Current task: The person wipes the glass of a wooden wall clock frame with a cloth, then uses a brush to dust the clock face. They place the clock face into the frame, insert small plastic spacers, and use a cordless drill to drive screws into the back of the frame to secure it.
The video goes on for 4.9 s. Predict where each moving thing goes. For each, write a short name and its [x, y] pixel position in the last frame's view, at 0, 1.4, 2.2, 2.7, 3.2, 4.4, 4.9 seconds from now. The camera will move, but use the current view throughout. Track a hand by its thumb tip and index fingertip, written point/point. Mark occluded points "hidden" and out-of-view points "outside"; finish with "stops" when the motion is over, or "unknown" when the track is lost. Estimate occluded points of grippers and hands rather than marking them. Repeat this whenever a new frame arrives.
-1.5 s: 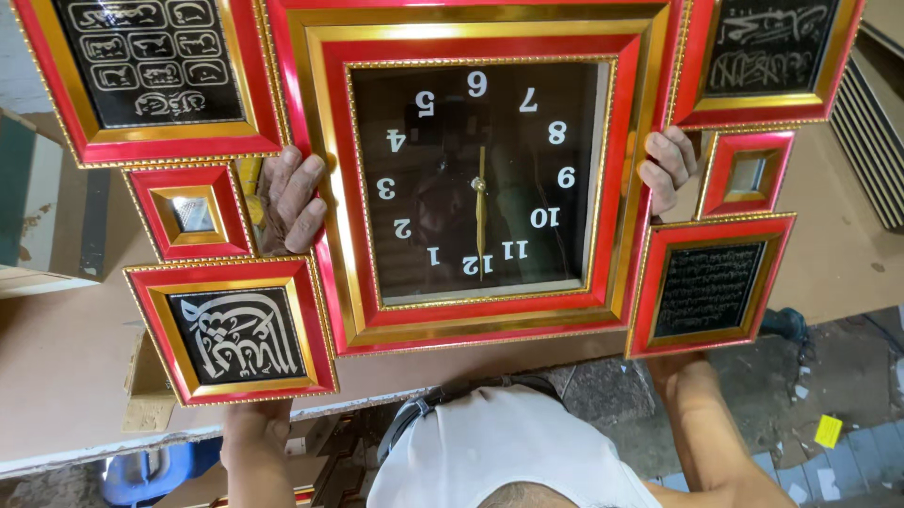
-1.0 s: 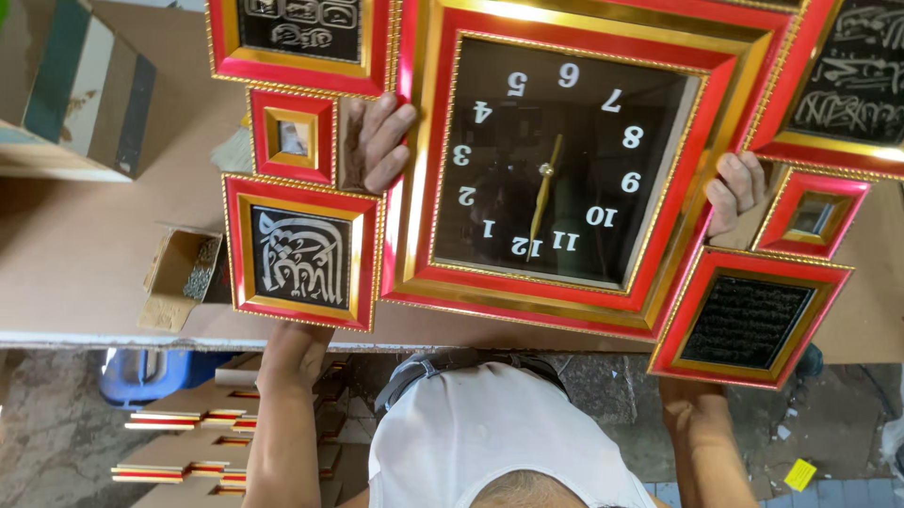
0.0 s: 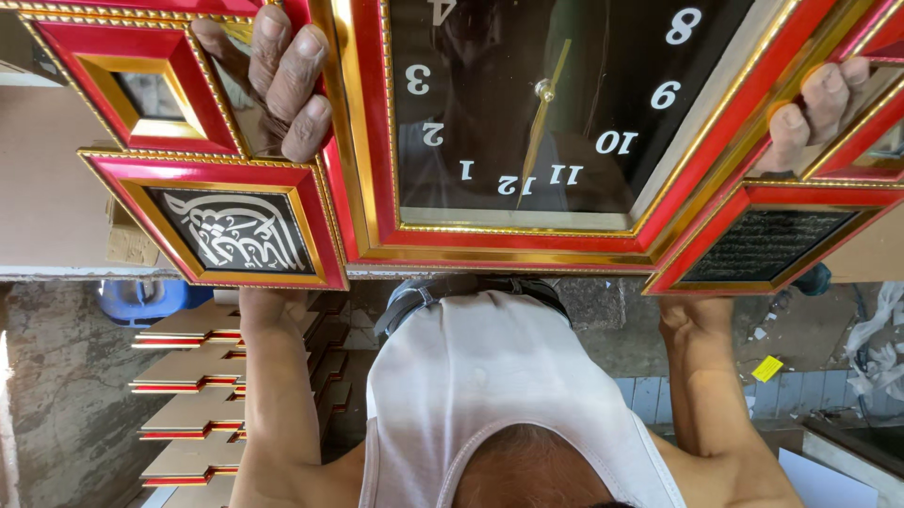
red and gold wall clock frame: [542, 96] [519, 118] [495, 164] stops
left hand: [283, 248]/[274, 241] [316, 226]/[300, 207] [423, 174]/[388, 164] [425, 166]/[408, 118] [423, 179]/[412, 131] [379, 164]/[345, 140] [427, 221]/[416, 204]
right hand: [663, 250]/[691, 186] [671, 152]/[694, 85] [578, 172]/[578, 170] [561, 179]/[588, 123] [565, 176]/[580, 130] [798, 81]/[809, 65] [873, 50]/[884, 41]

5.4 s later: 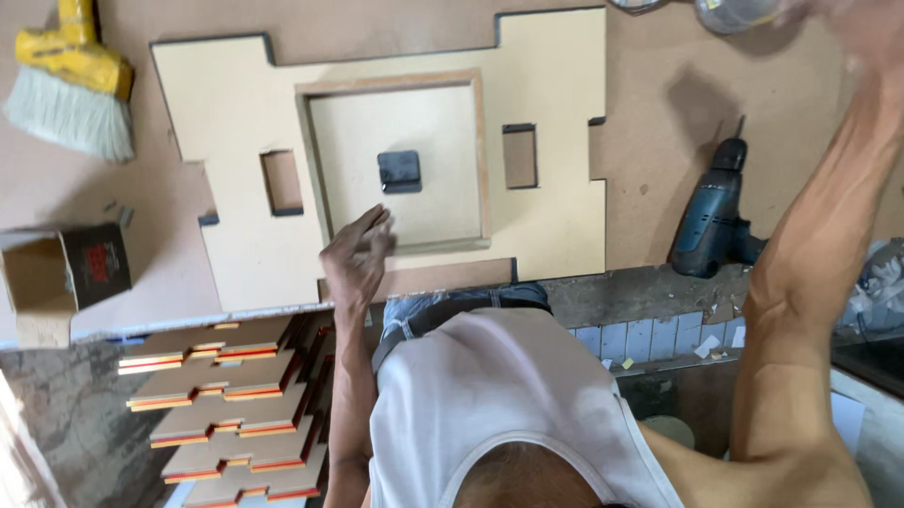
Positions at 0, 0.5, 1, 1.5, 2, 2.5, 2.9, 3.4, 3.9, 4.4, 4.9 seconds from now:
brass teardrop hanger: hidden [417, 231] [417, 231] [417, 231] [417, 231] [417, 231] [417, 231] [417, 231] [424, 230] [641, 137] [676, 114]
small brass bracket: hidden hidden hidden hidden [475, 200] [477, 222] [442, 217] stops
left hand: [383, 226]/[378, 207] [410, 228]/[398, 198] [438, 240]/[419, 215] [396, 222]/[395, 206] [407, 236]/[403, 216] [411, 232]/[403, 210] [405, 227]/[402, 208] [396, 221]/[396, 208] [399, 220]/[396, 206] [397, 226]/[393, 210] [393, 232]/[392, 216]

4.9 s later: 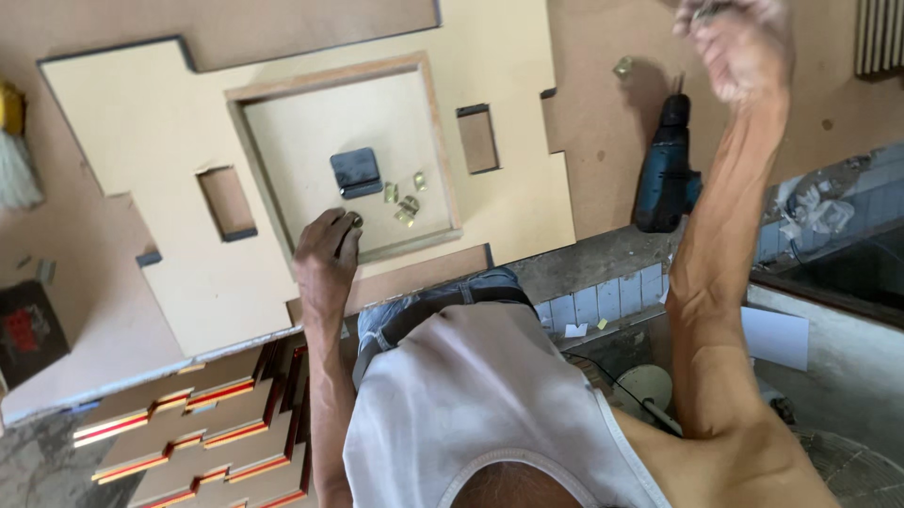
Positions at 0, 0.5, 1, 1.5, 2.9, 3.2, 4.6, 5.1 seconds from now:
brass teardrop hanger: [355, 222] [350, 218] [349, 219] [331, 215] [326, 105] stops
small brass bracket: [404, 217] [404, 217] [404, 217] [404, 217] [404, 217] [404, 217] [269, 210] [255, 207]
small brass bracket: [390, 192] [390, 192] [391, 188] [395, 168] [438, 164] [439, 183] [417, 143] hidden
left hand: [357, 232]/[352, 215] [358, 230]/[352, 213] [367, 227]/[361, 207] [366, 233]/[347, 207] [328, 157]/[337, 143] [398, 214]/[396, 201] [281, 214]/[276, 193] [430, 201]/[421, 203]
right hand: [705, 30]/[704, 12] [503, 102]/[497, 87] [419, 182]/[418, 185] [434, 156]/[433, 150] [461, 171]/[462, 161] [466, 188]/[465, 176] [442, 123]/[432, 124] unknown

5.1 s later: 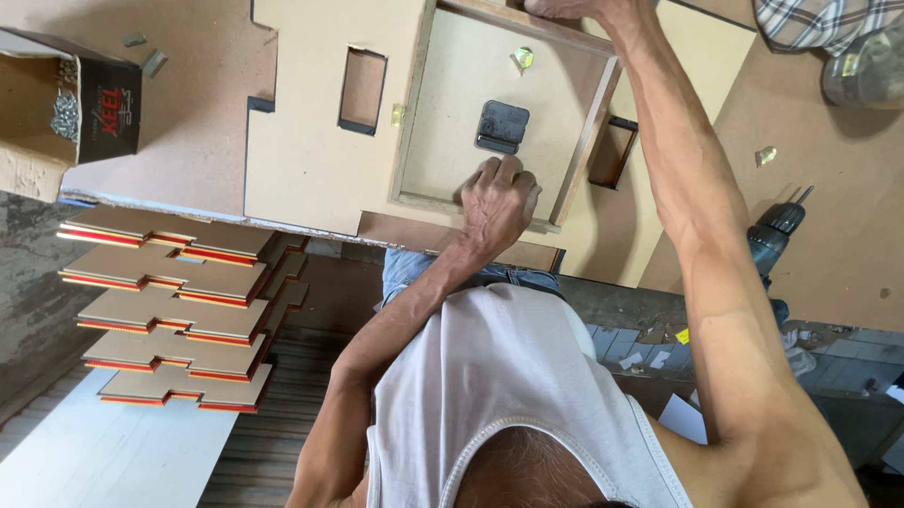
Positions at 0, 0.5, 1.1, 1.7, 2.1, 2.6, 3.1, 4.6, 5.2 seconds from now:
blue power drill: [768, 246] [768, 246] [768, 246] [768, 246] [768, 246] [768, 246] [733, 265] [723, 456] [673, 436]
handful of small silver screws: hidden hidden hidden hidden hidden hidden hidden [474, 148] [469, 180]
left hand: [536, 187]/[528, 184] [440, 232]/[443, 228] [476, 233]/[460, 207] [470, 234]/[456, 208] [457, 228]/[440, 210] [354, 197]/[343, 190] [73, 60]/[87, 54] [471, 127]/[472, 131] [451, 123]/[458, 117]

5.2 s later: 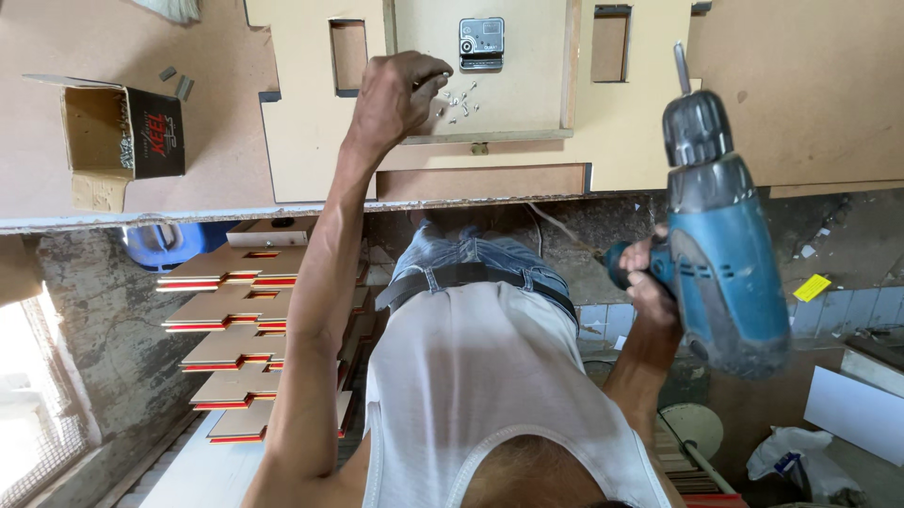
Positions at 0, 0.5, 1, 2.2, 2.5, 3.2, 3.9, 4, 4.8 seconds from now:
blue power drill: [718, 251] [589, 265] [533, 264] [534, 260] [532, 264] [575, 280] [561, 257] [561, 257] [575, 235]
small silver screw: hidden [469, 124] [466, 123] [476, 122] [482, 132] [518, 155] [507, 173] stops
left hand: [441, 80]/[446, 74] [461, 125]/[471, 115] [453, 126]/[466, 115] [469, 117]/[483, 119] [478, 126]/[492, 130] [473, 170]/[491, 159] [494, 192]/[500, 167] stops
right hand: [633, 279]/[662, 224] [535, 300]/[544, 260] [491, 300]/[509, 261] [492, 302]/[512, 262] [492, 305]/[511, 265] [537, 329]/[552, 291] [536, 304]/[549, 279] [537, 302]/[550, 279] [561, 299]/[568, 272]

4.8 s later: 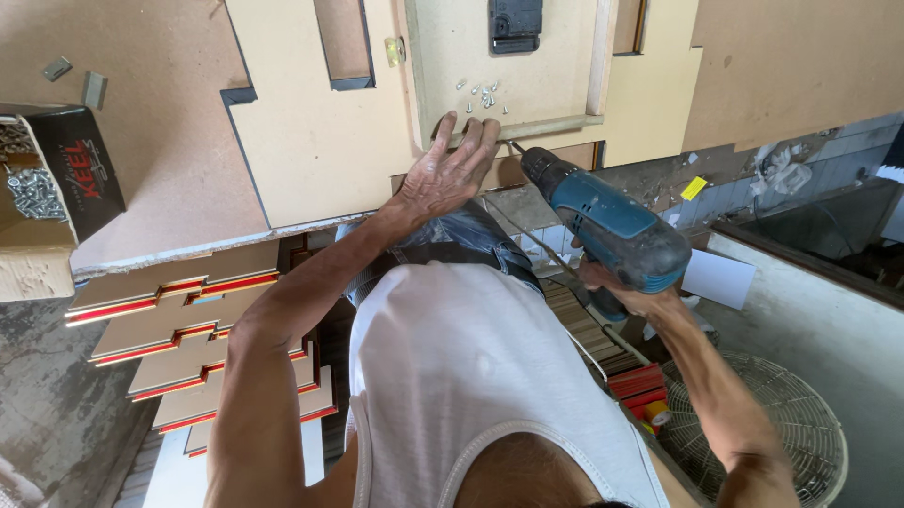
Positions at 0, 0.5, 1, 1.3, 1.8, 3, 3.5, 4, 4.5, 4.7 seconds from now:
blue power drill: [614, 226] [622, 220] [627, 235] [629, 243] [629, 242] [633, 257] [640, 253] [655, 284] [658, 275] [656, 275]
left hand: [478, 166]/[487, 134] [481, 169]/[487, 139] [493, 166]/[491, 138] [499, 168]/[498, 147] [493, 169]/[496, 152] [463, 136]/[473, 124] [485, 90]/[489, 92] [476, 150]/[481, 139] [502, 153]/[515, 149] [505, 151]/[519, 146]
right hand: [576, 273]/[578, 245] [591, 275]/[585, 244] [585, 285]/[587, 253] [583, 295]/[587, 263] [591, 299]/[587, 261] [588, 295]/[592, 266] [601, 296]/[598, 260] [684, 293]/[612, 288] [677, 293]/[611, 281] [679, 295]/[612, 278]

